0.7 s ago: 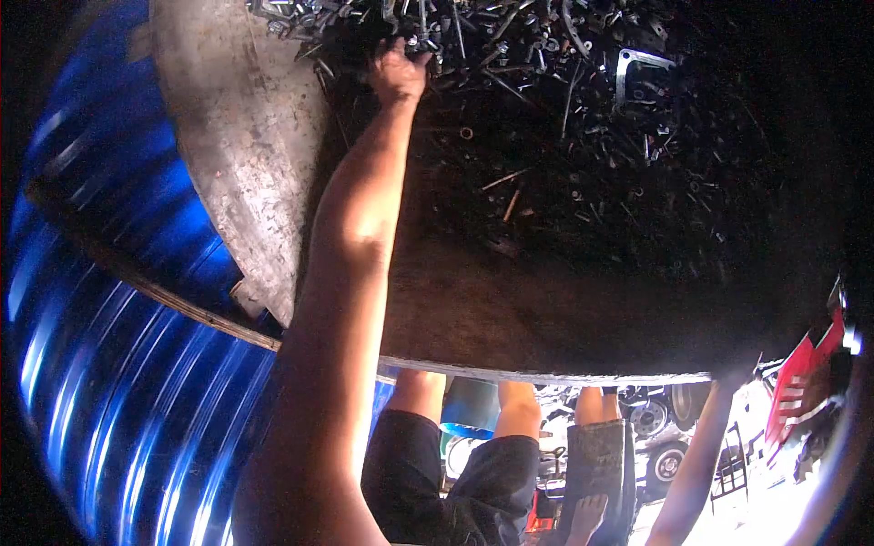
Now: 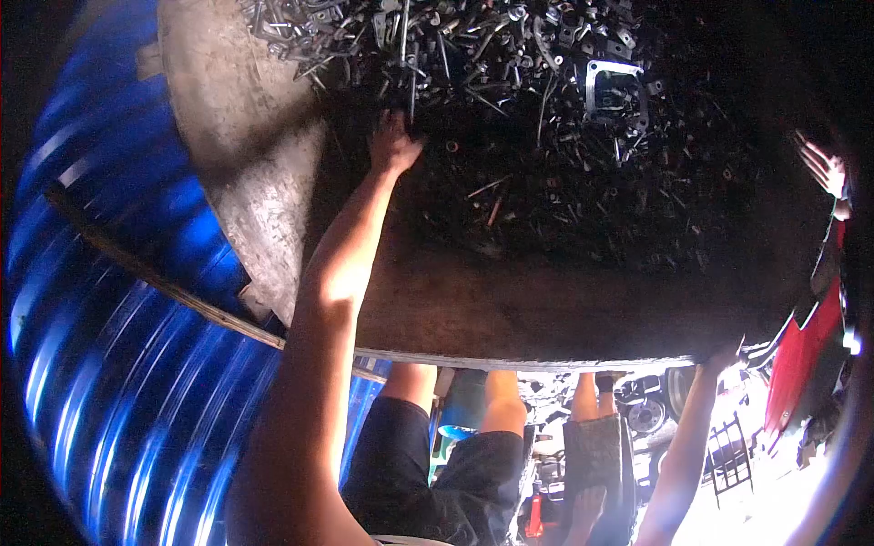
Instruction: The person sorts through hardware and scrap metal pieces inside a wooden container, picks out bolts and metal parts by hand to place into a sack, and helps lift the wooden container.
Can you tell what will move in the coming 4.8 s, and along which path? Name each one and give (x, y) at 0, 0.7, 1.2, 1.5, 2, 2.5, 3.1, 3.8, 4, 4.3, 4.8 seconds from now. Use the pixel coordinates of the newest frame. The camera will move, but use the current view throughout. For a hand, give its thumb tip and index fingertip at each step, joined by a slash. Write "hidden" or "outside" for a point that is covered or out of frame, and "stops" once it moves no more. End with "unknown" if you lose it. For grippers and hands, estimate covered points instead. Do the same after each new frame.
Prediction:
long dark metal bolt: (412, 96) (418, 92) (419, 109) (426, 206) hidden hidden hidden hidden hidden (426, 129) (440, 132)
left hand: (421, 133)/(401, 106) (421, 119)/(409, 98) (440, 139)/(421, 126) (413, 211)/(412, 221) (464, 170)/(473, 154) (456, 128)/(453, 118) (452, 127)/(448, 112) (447, 138)/(442, 116) (439, 141)/(434, 117) (421, 143)/(413, 115) (430, 134)/(426, 106)
right hand: (727, 327)/(736, 331) (726, 321)/(739, 321) (719, 312)/(735, 310) (714, 308)/(732, 301) (709, 297)/(729, 284) (735, 323)/(743, 355) (741, 337)/(747, 367) stops

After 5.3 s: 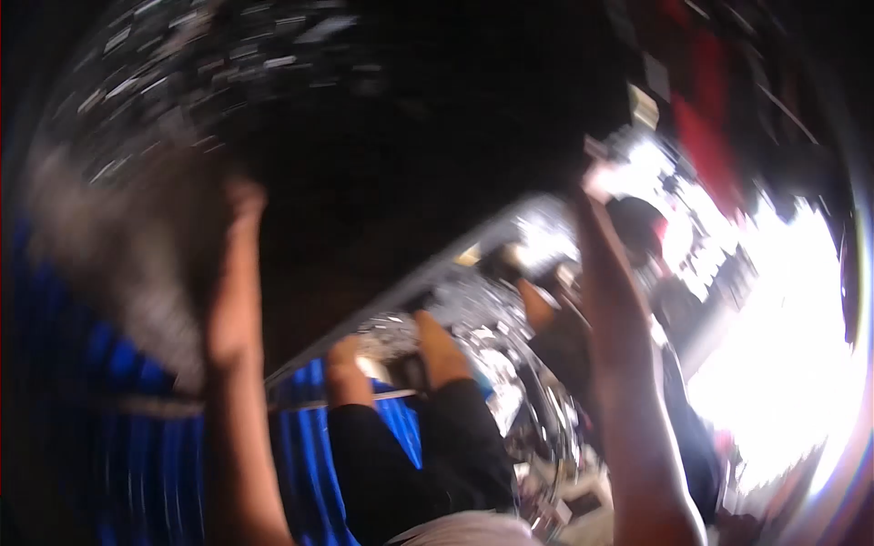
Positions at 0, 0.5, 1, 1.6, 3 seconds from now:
left hand: (255, 180)/(244, 169) (255, 180)/(237, 166) (236, 174)/(230, 161) (233, 190)/(230, 174) (249, 181)/(245, 176)
right hand: (585, 144)/(624, 157) (604, 159)/(642, 173) (589, 148)/(627, 171) (598, 148)/(629, 171) (591, 149)/(631, 176)

